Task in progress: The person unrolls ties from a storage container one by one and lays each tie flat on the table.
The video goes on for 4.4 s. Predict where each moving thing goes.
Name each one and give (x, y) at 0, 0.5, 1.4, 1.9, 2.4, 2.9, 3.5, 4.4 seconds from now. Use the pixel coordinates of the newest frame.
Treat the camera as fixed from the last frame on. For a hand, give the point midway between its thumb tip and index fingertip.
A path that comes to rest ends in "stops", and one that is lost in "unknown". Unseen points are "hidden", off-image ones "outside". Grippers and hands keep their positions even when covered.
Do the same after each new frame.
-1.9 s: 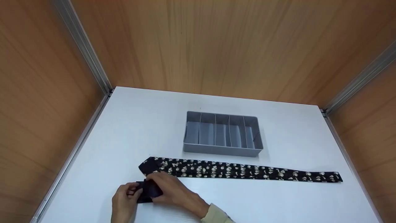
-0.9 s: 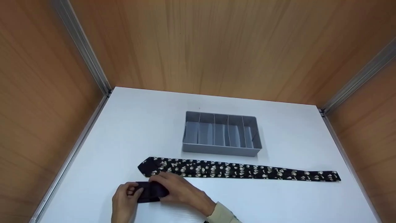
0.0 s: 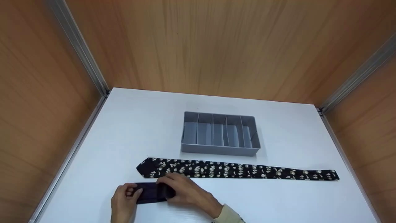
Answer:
dark purple tie: (153, 193) (154, 192) (157, 192) (160, 192) (163, 191) (165, 191) (169, 191) (173, 191)
right hand: (160, 191) (163, 192) (169, 190) (175, 190) (179, 190) (184, 190) (192, 191) (200, 193)

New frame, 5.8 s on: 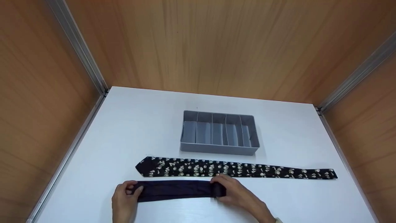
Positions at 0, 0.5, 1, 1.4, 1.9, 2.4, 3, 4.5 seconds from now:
dark purple tie: (177, 189) (181, 189) (183, 189) (184, 189) (186, 189) (188, 189) (191, 190) (197, 190)
right hand: (211, 190) (219, 191) (223, 192) (227, 192) (231, 192) (236, 193) (242, 194) (255, 196)

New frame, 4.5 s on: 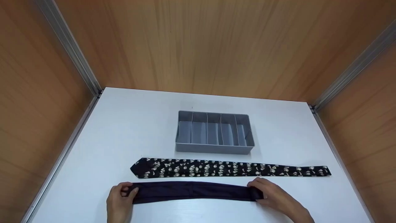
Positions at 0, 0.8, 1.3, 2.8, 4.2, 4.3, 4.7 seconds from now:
dark purple tie: (192, 190) (196, 189) (198, 189) (204, 190) (209, 190) (209, 190) (212, 190)
right hand: (250, 195) (256, 191) (259, 189) (273, 189) (286, 190) (286, 190) (292, 192)

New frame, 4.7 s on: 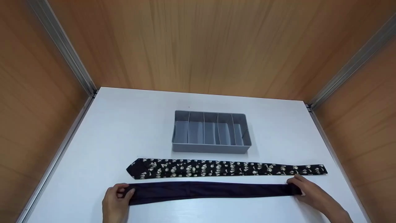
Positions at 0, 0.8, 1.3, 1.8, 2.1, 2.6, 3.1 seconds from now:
dark purple tie: (209, 190) (211, 189) (213, 190) (215, 190) (216, 190) stops
right hand: (289, 191) (295, 189) (297, 190) (301, 189) (309, 190) (312, 190) (317, 190)

